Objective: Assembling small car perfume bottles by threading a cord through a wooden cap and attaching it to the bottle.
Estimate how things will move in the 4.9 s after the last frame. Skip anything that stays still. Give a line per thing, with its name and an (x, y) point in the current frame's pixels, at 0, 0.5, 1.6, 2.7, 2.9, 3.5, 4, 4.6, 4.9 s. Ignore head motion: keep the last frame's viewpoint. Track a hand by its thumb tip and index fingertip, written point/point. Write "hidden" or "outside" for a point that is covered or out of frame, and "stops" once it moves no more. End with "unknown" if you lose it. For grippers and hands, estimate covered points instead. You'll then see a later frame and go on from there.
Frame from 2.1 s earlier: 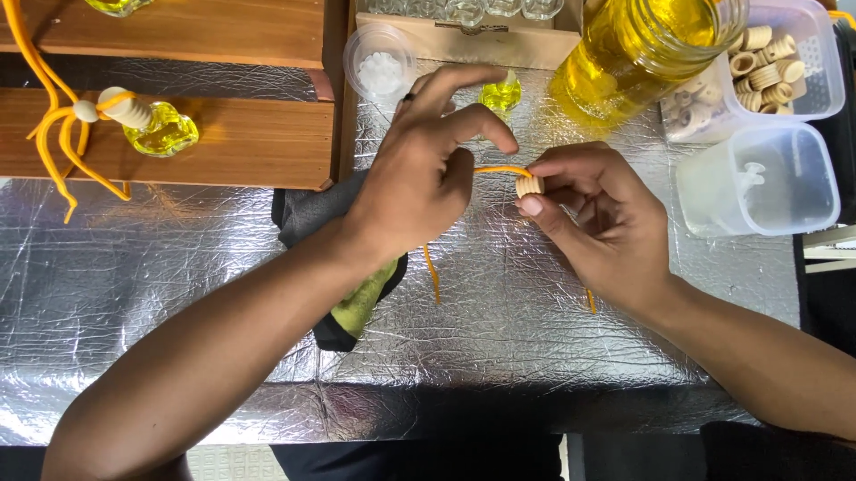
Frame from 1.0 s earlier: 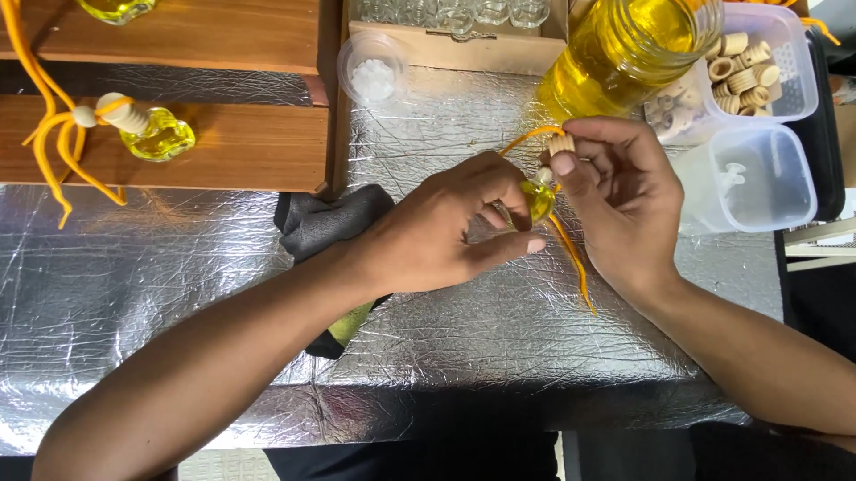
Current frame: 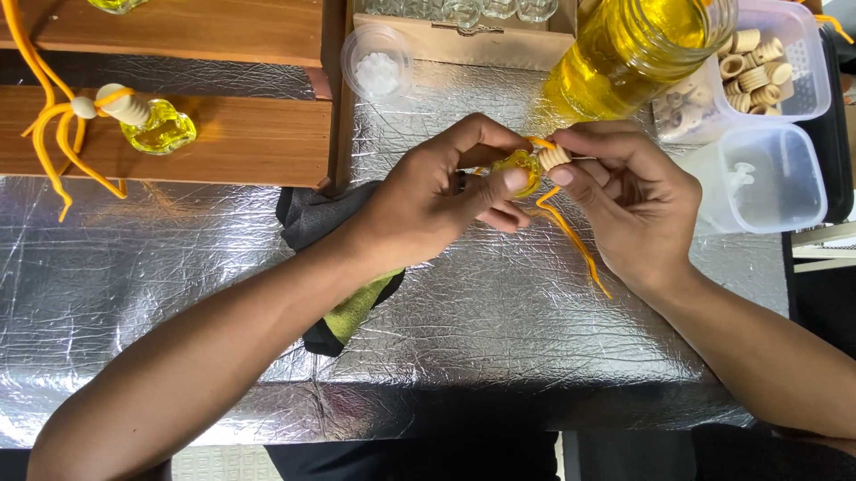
small glass bottle of yellow perfume: (519, 172) (511, 167) (507, 166) (518, 178) (513, 180) (506, 203) (515, 210) (510, 207) (498, 220)
ribbed wooden cap: (552, 158) (548, 165) (546, 165) (550, 167) (546, 173) (532, 190) (546, 190) (545, 192) (534, 217)
orange cord: (540, 143) (535, 142) (534, 138) (532, 139) (535, 147) (507, 182) (522, 176) (524, 182) (514, 203)
left hand: (513, 175)/(524, 163) (515, 186)/(509, 160) (517, 204)/(512, 138) (515, 172)/(501, 180) (521, 212)/(517, 154) (527, 236)/(499, 203) (531, 239)/(510, 207) (532, 237)/(540, 214) (528, 263)/(499, 218)
right hand: (556, 176)/(567, 146) (551, 187)/(565, 150) (548, 187)/(565, 150) (551, 187)/(564, 153) (547, 191)/(558, 155) (527, 212)/(523, 174) (531, 210)/(546, 186) (536, 209)/(541, 188) (519, 238)/(537, 215)

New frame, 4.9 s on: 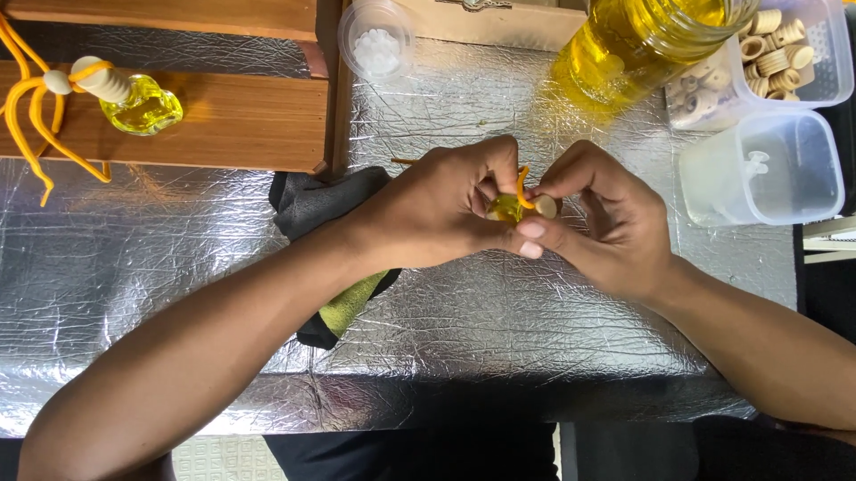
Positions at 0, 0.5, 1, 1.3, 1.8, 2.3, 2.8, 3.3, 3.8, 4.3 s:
small glass bottle of yellow perfume: (506, 208) (512, 210) (525, 212) (529, 224) (520, 232) (518, 236) stops
ribbed wooden cap: (543, 206) (552, 204) (557, 188) (563, 199) (558, 209) (556, 215) (554, 211) (553, 213) (551, 212) (554, 222)
orange cord: (522, 191) (532, 182) (531, 175) (532, 186) (529, 199) (528, 203) (527, 201) (526, 203) stops
left hand: (537, 254)/(507, 207) (527, 237)/(530, 222) (535, 240)/(556, 222) (535, 270)/(539, 228) (531, 283)/(519, 230) (528, 289)/(517, 230) (530, 285)/(512, 228) (529, 284)/(511, 228) (529, 286)/(508, 227) (530, 290)/(505, 222)
right hand: (526, 228)/(546, 204) (529, 220)/(556, 202) (547, 200)/(558, 192) (550, 217)/(559, 199) (544, 232)/(553, 202) (541, 236)/(552, 206) (541, 231)/(551, 202) (539, 232)/(550, 205) (537, 234)/(546, 204) (538, 242)/(551, 209)

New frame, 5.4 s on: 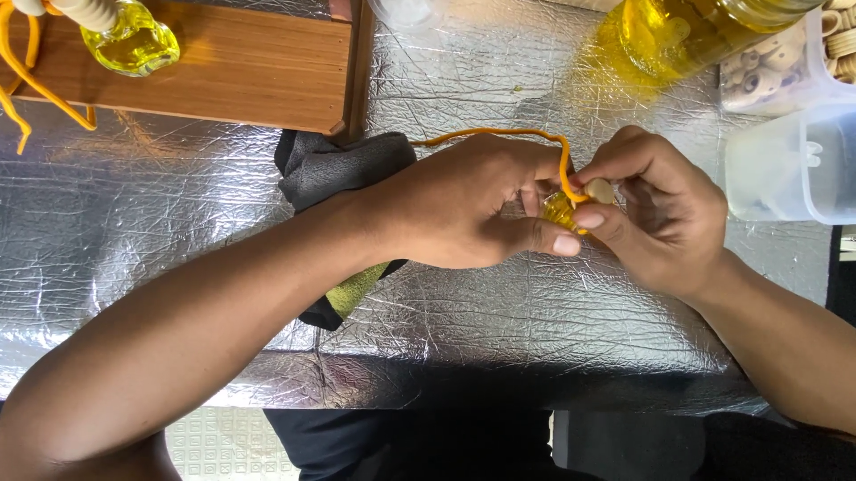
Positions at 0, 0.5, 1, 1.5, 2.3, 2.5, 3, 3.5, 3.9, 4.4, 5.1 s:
small glass bottle of yellow perfume: (560, 210) (556, 214) (553, 218) (545, 217) (558, 202) (566, 212) (561, 189) (543, 212) hidden hidden hidden
ribbed wooden cap: (598, 192) (600, 201) (599, 201) (599, 210) (605, 180) (615, 190) (609, 167) (573, 194) (545, 215) hidden hidden
orange cord: (566, 174) (568, 176) (569, 180) (571, 181) (574, 162) (579, 170) (579, 155) (593, 131) (601, 128) (607, 147) (594, 178)
left hand: (571, 252)/(573, 216) (575, 261)/(557, 215) (573, 266)/(552, 216) (578, 279)/(543, 206) (580, 238)/(579, 204) (588, 260)/(572, 208) (587, 230)/(571, 185) (586, 176)/(578, 164) (587, 165)/(570, 164) (578, 172)/(590, 163) (587, 143)/(581, 148)
right hand: (579, 215)/(584, 181) (581, 226)/(588, 187) (581, 223)/(586, 188) (569, 225)/(584, 203) (602, 202)/(586, 171) (609, 213)/(594, 187) (595, 188)/(591, 160) (553, 222)/(573, 192) (563, 232)/(568, 199) (610, 228)/(586, 212) (648, 189)/(639, 177)

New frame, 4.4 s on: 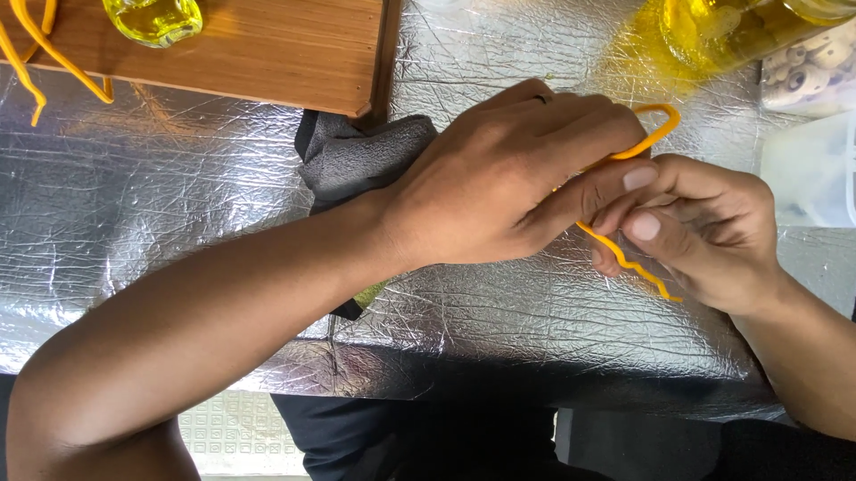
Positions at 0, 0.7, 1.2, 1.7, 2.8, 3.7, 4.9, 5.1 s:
small glass bottle of yellow perfume: hidden hidden hidden hidden (581, 229) (556, 196) stops
ribbed wooden cap: hidden hidden hidden hidden (592, 213) hidden (577, 195) (577, 195)
orange cord: (649, 140) (636, 172) (621, 116) (622, 140) (576, 118) (646, 180) (653, 233) (645, 209)
left hand: (614, 165)/(628, 156) (634, 134)/(622, 140) (636, 133)/(639, 119) (636, 144)/(641, 141) outside/(579, 23) (658, 212)/(648, 159) (654, 208)/(645, 213) (631, 167)/(635, 184)
right hand: (639, 226)/(614, 209) (682, 187)/(673, 173) (593, 203)/(588, 175) (540, 239)/(550, 212) (573, 233)/(556, 210) (681, 195)/(640, 154) (630, 250)/(604, 254) (670, 224)/(624, 210)

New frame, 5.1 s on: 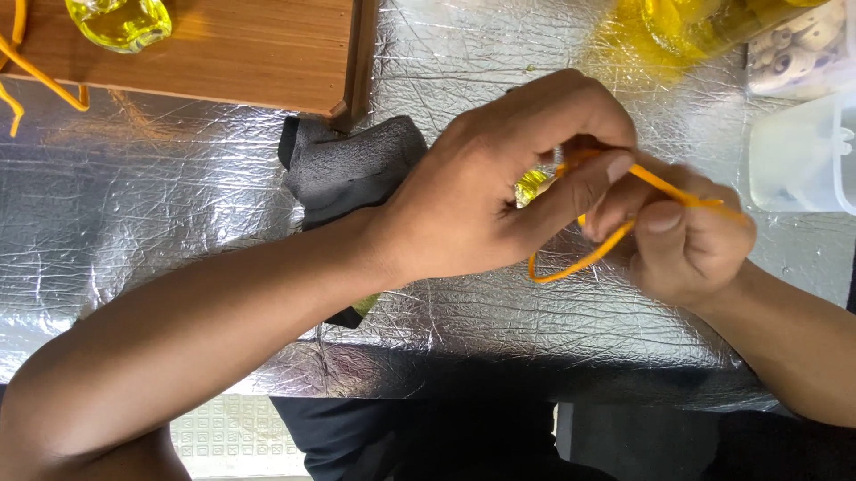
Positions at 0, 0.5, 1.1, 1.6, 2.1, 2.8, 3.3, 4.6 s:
orange cord: (629, 200) (625, 205) (608, 224) (602, 227) (601, 223) (625, 160) (551, 250) (567, 219)
left hand: (610, 158)/(614, 176) (629, 192)/(621, 191) (613, 169)/(657, 142) (635, 180)/(628, 182) (616, 172)/(624, 179) (603, 170)/(640, 163) (610, 172)/(601, 191) (623, 161)/(629, 165)
right hand: (656, 215)/(612, 203) (660, 190)/(637, 219) (644, 206)/(593, 220) (621, 215)/(575, 231) (618, 208)/(593, 236) (577, 218)/(578, 239) (586, 219)/(604, 241) (619, 195)/(609, 202)

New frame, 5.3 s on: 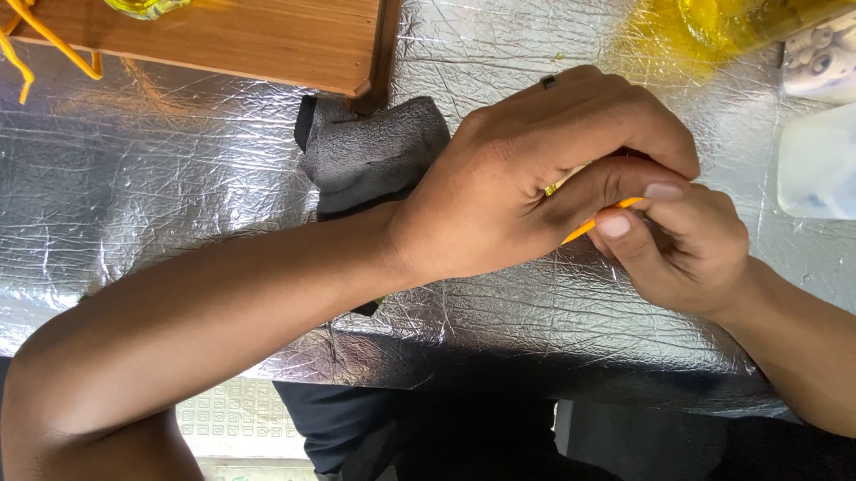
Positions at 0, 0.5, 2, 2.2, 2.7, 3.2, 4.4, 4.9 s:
orange cord: (595, 220) (605, 221) (615, 213) (617, 211) (600, 223) (635, 188) (622, 218) (646, 182)
left hand: (652, 153)/(676, 180) (663, 173)/(678, 194) (679, 158)/(688, 139) (671, 151)/(679, 148) (671, 156)/(689, 144) (672, 128)/(645, 74) (667, 197)/(651, 172) (677, 207)/(678, 180)
right hand: (614, 223)/(617, 236) (624, 231)/(619, 214) (653, 193)/(602, 194) (652, 206)/(603, 199) (641, 201)/(632, 232) (688, 159)/(664, 178) (682, 171)/(696, 169) (716, 174)/(720, 166)

